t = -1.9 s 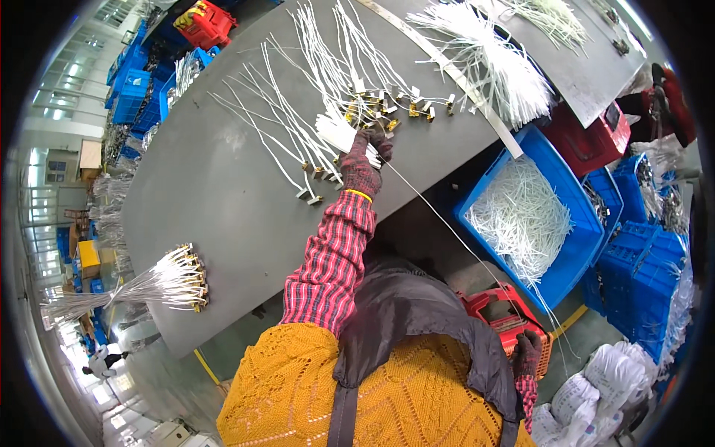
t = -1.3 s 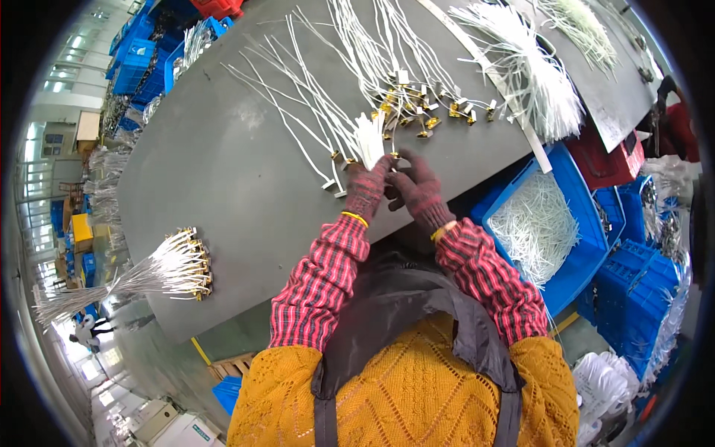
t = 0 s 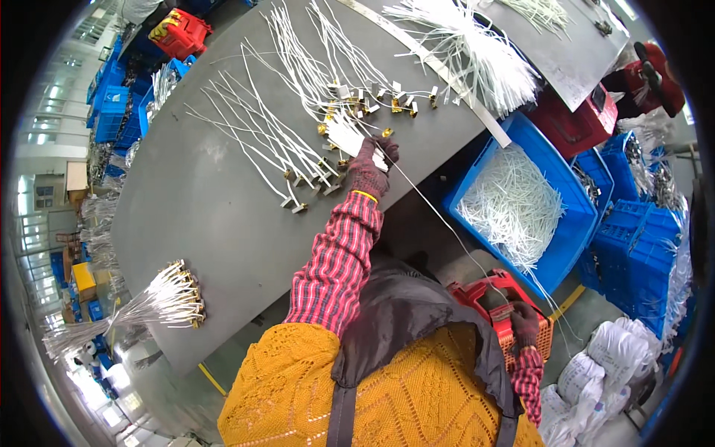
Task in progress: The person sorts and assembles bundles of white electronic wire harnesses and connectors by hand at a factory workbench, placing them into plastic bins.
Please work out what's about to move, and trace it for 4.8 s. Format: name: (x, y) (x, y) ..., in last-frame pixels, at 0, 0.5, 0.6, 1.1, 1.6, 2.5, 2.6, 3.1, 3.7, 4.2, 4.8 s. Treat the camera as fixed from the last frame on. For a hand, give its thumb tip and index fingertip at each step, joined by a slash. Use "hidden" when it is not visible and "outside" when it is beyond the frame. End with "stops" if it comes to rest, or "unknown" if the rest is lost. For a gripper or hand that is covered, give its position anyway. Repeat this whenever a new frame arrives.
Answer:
bundle of short white sleeves: (351, 141) (326, 141) (331, 142) (322, 154) (276, 160) (346, 132) (340, 130) (346, 155) (240, 170) (343, 138) (324, 137)
white wire with brass connector: (442, 220) (444, 231) (440, 225) (282, 136) hidden hidden hidden hidden hidden hidden hidden
white wire with brass connector: hidden hidden hidden hidden (308, 92) (455, 219) (452, 216) (359, 171) (274, 129) hidden hidden
white wire with brass connector: hidden hidden hidden hidden hidden hidden hidden hidden hidden (353, 125) (439, 219)
left hand: (369, 135)/(378, 138) (349, 136)/(358, 136) (355, 142)/(365, 142) (339, 166)/(344, 169) (301, 163)/(309, 164) (374, 128)/(379, 129) (369, 127)/(373, 129) (374, 163)/(381, 167) (260, 173)/(264, 174) (373, 150)/(378, 155) (346, 128)/(356, 130)
right hand: (510, 313)/(513, 303) (520, 326)/(523, 315) (513, 314)/(516, 304) (351, 182)/(360, 160) (385, 159)/(379, 151) (520, 331)/(524, 322) (519, 331)/(523, 322) (442, 237)/(452, 209) (355, 168)/(346, 155) (381, 220)/(376, 213) (511, 324)/(513, 313)

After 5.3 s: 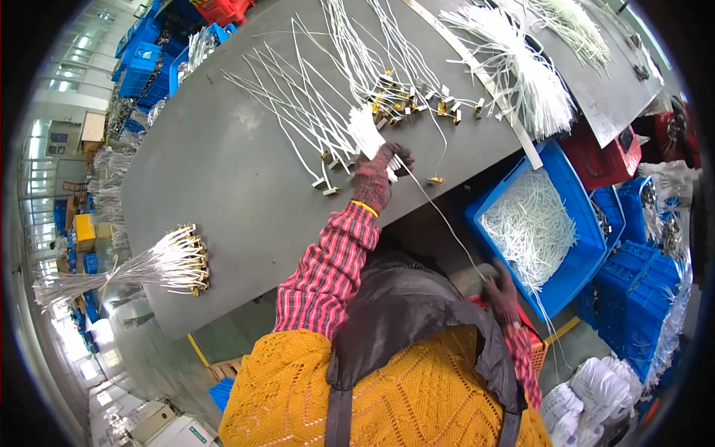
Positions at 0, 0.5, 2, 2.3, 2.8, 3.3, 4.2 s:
bundle of short white sleeves: (368, 136) (296, 143) (371, 127) (390, 150) (305, 141) (389, 140) (353, 122)
white wire with brass connector: (433, 205) (325, 113) hidden hidden hidden hidden hidden
white wire with brass connector: hidden (401, 77) (471, 221) (407, 164) (338, 109) hidden hidden
white wire with brass connector: hidden hidden hidden hidden (415, 55) (442, 118) (460, 213)
left hand: (393, 143)/(399, 146) (324, 151)/(328, 155) (395, 124)/(404, 127) (416, 160)/(420, 164) (325, 148)/(330, 150) (413, 146)/(419, 152) (373, 117)/(388, 121)
right hand: (486, 284)/(495, 264) (417, 171)/(423, 147) (514, 338)/(517, 331) (458, 228)/(467, 204) (458, 133)/(459, 114) (429, 208)/(419, 195) (519, 337)/(523, 334)

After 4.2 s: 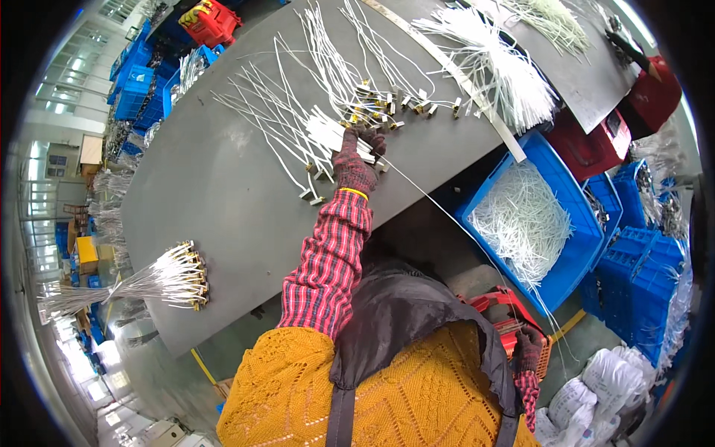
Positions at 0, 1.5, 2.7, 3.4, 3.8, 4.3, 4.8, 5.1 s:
bundle of short white sleeves: (331, 134) (349, 144) (362, 148) (277, 145) (276, 154) (311, 132) (324, 139) (321, 143)
white wire with brass connector: hidden (366, 119) (417, 202) hidden hidden hidden hidden hidden
white wire with brass connector: hidden hidden hidden hidden (328, 82) (327, 100) (399, 194) (446, 222)
left hand: (348, 127)/(364, 130) (375, 146)/(383, 155) (375, 150)/(387, 153) (289, 160)/(289, 165) (295, 155)/(303, 153) (340, 138)/(346, 141) (345, 137)/(355, 139) (344, 137)/(356, 137)
right hand: (519, 332)/(523, 329) (395, 213)/(395, 204) (475, 276)/(481, 257) (368, 163)/(365, 139) (374, 149)/(370, 141) (367, 186)/(364, 180) (477, 282)/(479, 269) (519, 326)/(522, 319)

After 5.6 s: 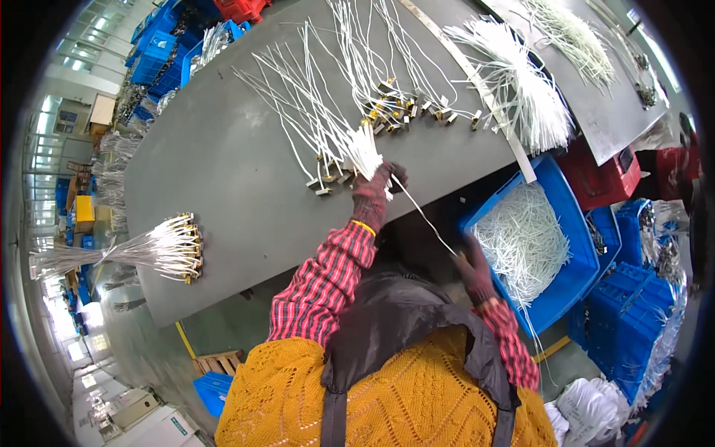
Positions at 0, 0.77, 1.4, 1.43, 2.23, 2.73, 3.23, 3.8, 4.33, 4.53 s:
bundle of short white sleeves: (365, 154) (297, 143) (373, 142) (373, 143) (369, 141) (356, 140) (278, 165) (313, 150) (358, 136) (353, 131)
white wire with brass connector: hidden (362, 93) (426, 178) (432, 186) (431, 189) (314, 126) hidden hidden hidden hidden
white wire with brass connector: hidden hidden hidden hidden hidden hidden hidden (355, 98) (429, 192) (452, 204)
left hand: (390, 163)/(396, 167) (317, 144)/(323, 145) (395, 143)/(404, 146) (395, 142)/(404, 145) (389, 142)/(399, 146) (382, 149)/(384, 152) (303, 167)/(308, 170) (335, 152)/(343, 156) (379, 136)/(387, 140) (377, 126)/(386, 126)
right hand: (458, 256)/(469, 232) (408, 169)/(407, 159) (490, 267)/(494, 261) (503, 273)/(505, 267) (516, 282)/(518, 273) (385, 167)/(387, 151) (380, 159)/(377, 138) (404, 172)/(398, 157) (506, 273)/(506, 269) (538, 304)/(538, 300)

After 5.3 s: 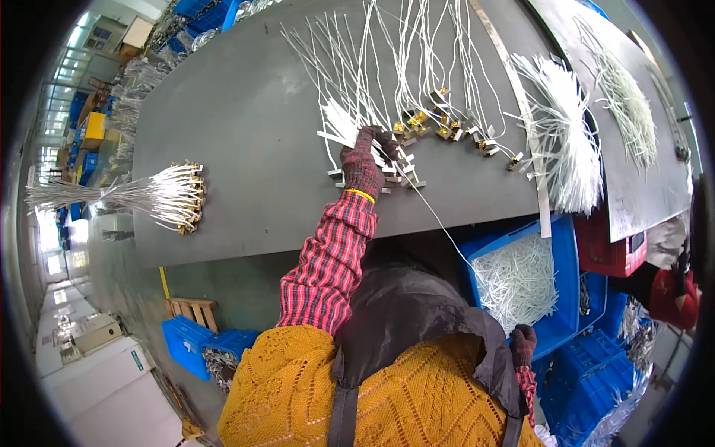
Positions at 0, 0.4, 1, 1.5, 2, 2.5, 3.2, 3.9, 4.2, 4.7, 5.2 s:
bundle of short white sleeves: (345, 127) (353, 138) (298, 122) (382, 148) (355, 143) (347, 137) (263, 140) (399, 139) (402, 112) (395, 146) (406, 141)
white wire with brass connector: (442, 227) (385, 161) (419, 201) (361, 122) (306, 121) (316, 110) hidden hidden hidden hidden hidden
white wire with brass connector: hidden hidden hidden hidden hidden hidden (396, 60) (412, 85) (419, 126) (423, 138) (475, 249)
left hand: (374, 130)/(378, 133) (380, 143)/(391, 152) (318, 115)/(327, 115) (409, 160)/(417, 168) (377, 158)/(384, 158) (364, 154)/(371, 158) (278, 136)/(288, 136) (417, 166)/(416, 163) (418, 134)/(420, 130) (420, 159)/(427, 170) (429, 143)/(435, 146)
right hand: (515, 329)/(517, 324) (469, 234)/(471, 224) (523, 307)/(527, 300) (451, 223)/(463, 201) (402, 190)/(407, 169) (394, 187)/(397, 167) (417, 137)/(403, 122) (446, 191)/(435, 177) (439, 236)/(431, 222) (429, 234)/(426, 218) (508, 354)/(513, 346)

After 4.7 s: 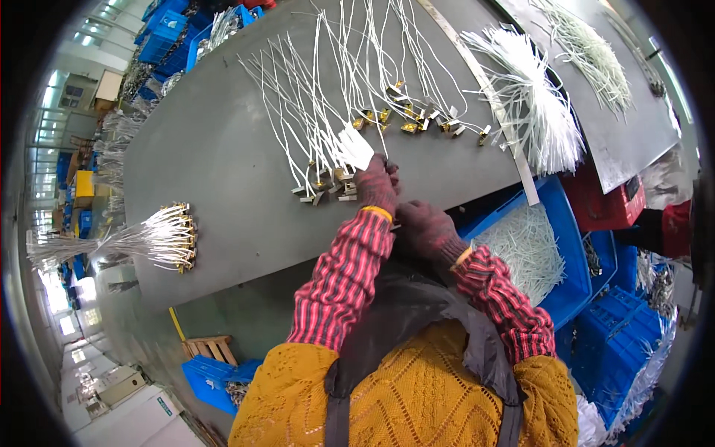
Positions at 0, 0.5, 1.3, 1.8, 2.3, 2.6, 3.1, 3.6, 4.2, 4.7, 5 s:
bundle of short white sleeves: (355, 149) (366, 141) (340, 154) (292, 154) (321, 144) (336, 137) (318, 132) (344, 159) (260, 157) (356, 123) (357, 124)
white wire with brass connector: (380, 134) (459, 232) (398, 199) (314, 121) hidden hidden hidden hidden hidden hidden hidden
white wire with brass connector: hidden hidden hidden hidden (331, 124) (413, 216) (430, 238) (326, 133) (311, 112) hidden hidden
white wire with brass connector: hidden hidden hidden hidden hidden hidden hidden hidden (335, 72) (374, 142) (447, 209)
left hand: (383, 155)/(391, 164) (388, 138)/(396, 139) (367, 158)/(377, 162) (307, 167)/(310, 174) (355, 148)/(362, 154) (357, 137)/(368, 141) (344, 130)/(353, 132) (367, 162)/(377, 169) (286, 155)/(294, 160) (381, 131)/(388, 137) (382, 121)/(395, 125)
right hand: (406, 226)/(399, 211) (522, 330)/(525, 321) (476, 272)/(482, 252) (371, 160)/(363, 145) (384, 225)/(379, 218) (501, 301)/(501, 298) (521, 328)/(524, 322) (404, 195)/(406, 181) (391, 147)/(383, 140) (429, 248)/(432, 240) (511, 323)/(512, 318)

